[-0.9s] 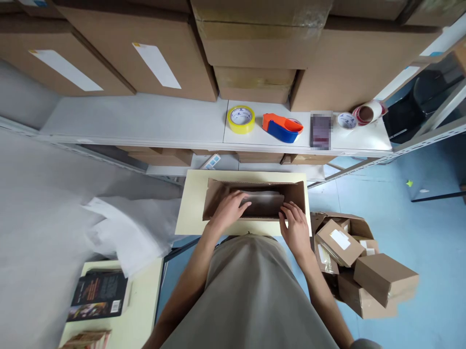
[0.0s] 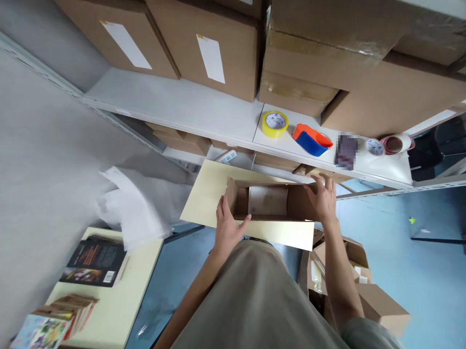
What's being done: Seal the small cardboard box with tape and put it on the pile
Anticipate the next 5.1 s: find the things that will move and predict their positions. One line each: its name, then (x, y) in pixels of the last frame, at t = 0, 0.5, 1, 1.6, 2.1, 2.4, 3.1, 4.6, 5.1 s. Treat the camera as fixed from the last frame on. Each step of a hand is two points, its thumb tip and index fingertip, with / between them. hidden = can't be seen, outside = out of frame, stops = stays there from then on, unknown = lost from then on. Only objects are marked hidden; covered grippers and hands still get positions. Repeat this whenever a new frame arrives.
left hand: (247, 214)/(226, 194) (234, 204)/(221, 186) (238, 206)/(241, 207) (237, 215)/(239, 211) (237, 216)/(239, 205) (239, 210)/(237, 200) (245, 197)/(235, 179) (240, 190)/(235, 185) (239, 191)/(235, 186)
right hand: (305, 184)/(308, 178) (308, 195)/(306, 199) (315, 186)/(310, 191) (310, 211)/(311, 196) (308, 190)/(306, 186) (306, 191)/(300, 187) (294, 200)/(300, 189) (295, 204)/(297, 197) (294, 204)/(296, 199)

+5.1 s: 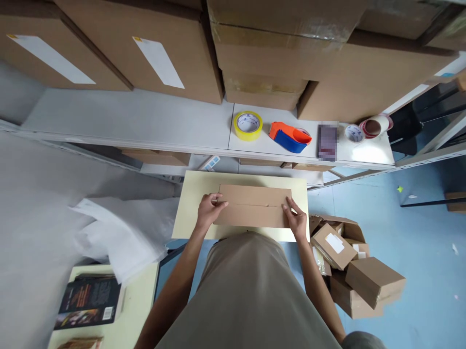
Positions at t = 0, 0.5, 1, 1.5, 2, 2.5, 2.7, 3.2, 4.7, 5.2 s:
orange and blue tape dispenser: (290, 137) (290, 137) (290, 137) (290, 137) (286, 136) (274, 147) (254, 165) (222, 187) (219, 205) (198, 202)
left hand: (226, 202)/(221, 196) (226, 200)/(221, 195) (228, 195)/(224, 192) (228, 194)/(225, 192) (248, 156)/(249, 148) (248, 172)/(248, 160) (240, 184)/(239, 176) (210, 203)/(217, 198) (195, 193)/(201, 196) (221, 192)/(223, 199)
right hand: (284, 206)/(286, 198) (285, 204)/(287, 196) (284, 199)/(287, 192) (285, 199)/(286, 191) (287, 146)/(295, 135) (270, 155)/(279, 152) (251, 177)/(259, 172) (215, 196)/(229, 186) (209, 206)/(242, 217) (191, 201)/(222, 208)

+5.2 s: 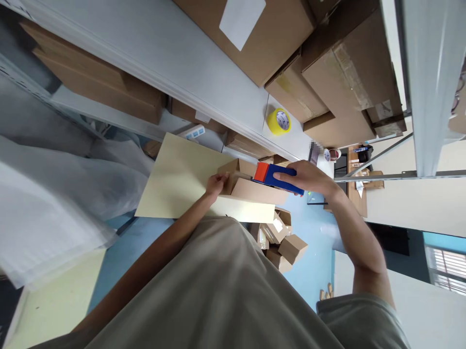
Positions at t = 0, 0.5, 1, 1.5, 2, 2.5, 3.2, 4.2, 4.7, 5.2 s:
orange and blue tape dispenser: (277, 177) (269, 176) (272, 182) (284, 187) (273, 187) (267, 189) (299, 193) (282, 195) (283, 188) (286, 187)
left hand: (230, 172)/(227, 179) (237, 186)/(234, 168) (242, 183)/(247, 172) (242, 187)/(243, 172) (245, 186)/(240, 171) (239, 175)/(231, 172) (238, 175)/(232, 175) (238, 174)/(233, 175) (247, 184)/(234, 176) (245, 183)/(237, 179)
right hand: (272, 175)/(290, 186) (265, 176)/(283, 182) (268, 181)/(285, 188) (284, 187)/(298, 193) (275, 189)/(282, 191) (271, 190)/(271, 187) (305, 194)/(309, 197) (288, 197)/(290, 198) (288, 191)/(288, 194) (283, 190)/(287, 193)

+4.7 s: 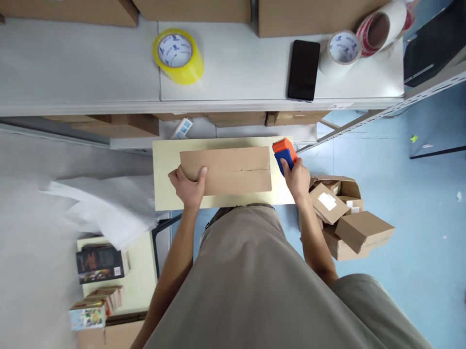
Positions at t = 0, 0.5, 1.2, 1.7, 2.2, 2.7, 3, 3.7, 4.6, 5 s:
small cardboard box: (226, 172) (231, 168) (218, 171) (217, 176) (216, 170) stops
orange and blue tape dispenser: (285, 156) (279, 154) (259, 192) (257, 195) (267, 191) (283, 215) (286, 232) (287, 295) (306, 245) (293, 209)
left hand: (203, 170)/(185, 165) (199, 170)/(193, 167) (194, 200)/(183, 195) (192, 203)/(186, 189) (234, 197)/(230, 183) (268, 215)/(266, 214) (269, 236)/(269, 238) (270, 299)/(270, 297) (256, 262)/(254, 260) (245, 220)/(244, 221)
right hand: (280, 161)/(290, 163) (263, 163)/(280, 164) (247, 197)/(257, 197) (248, 199)/(258, 201) (266, 200)/(273, 197) (286, 222)/(288, 215) (288, 238)/(286, 224) (290, 304)/(289, 280) (309, 255)/(315, 239) (294, 218)/(300, 204)

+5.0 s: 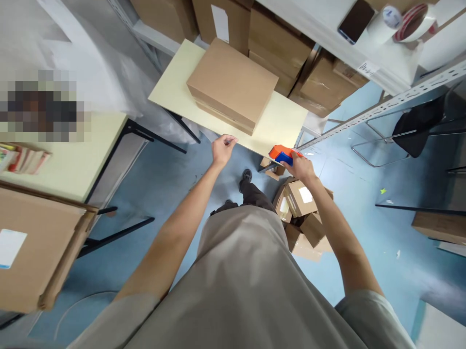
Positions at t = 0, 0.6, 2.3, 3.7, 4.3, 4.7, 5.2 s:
small cardboard box: (232, 85) (232, 85) hidden (240, 70) (243, 79) stops
orange and blue tape dispenser: (284, 155) (276, 148) (280, 155) (223, 125) (252, 142) (254, 140) (253, 145)
left hand: (237, 140)/(235, 141) (235, 127)/(235, 127) unknown
right hand: (282, 162)/(292, 156) (273, 148)/(282, 144) (281, 152)/(282, 149) (223, 129)/(223, 124) (262, 138)/(258, 135) (260, 139)/(258, 135) (256, 142)/(260, 140)

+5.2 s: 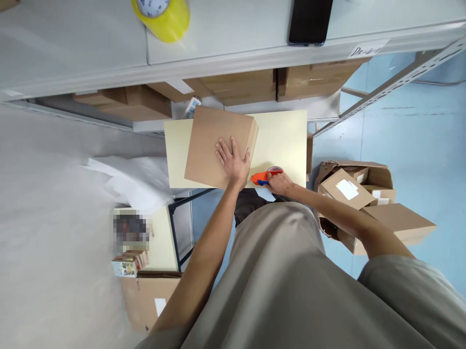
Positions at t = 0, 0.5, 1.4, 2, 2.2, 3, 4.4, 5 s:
small cardboard box: (221, 147) (221, 147) (217, 155) (217, 155) (217, 155) (223, 148) (194, 152) (205, 166)
orange and blue tape dispenser: (265, 177) (268, 165) outside outside outside outside stops
left hand: (248, 150)/(232, 138) (249, 150)/(231, 137) (249, 44)/outside (259, 6)/outside (275, 6)/outside (240, 147)/(238, 136) (247, 132)/(249, 120) (188, 144)/(192, 135)
right hand: (264, 184)/(268, 175) (262, 172)/(267, 173) (243, 16)/outside outside outside (267, 176)/(266, 176) (225, 181)/(225, 179) (247, 183)/(263, 175)

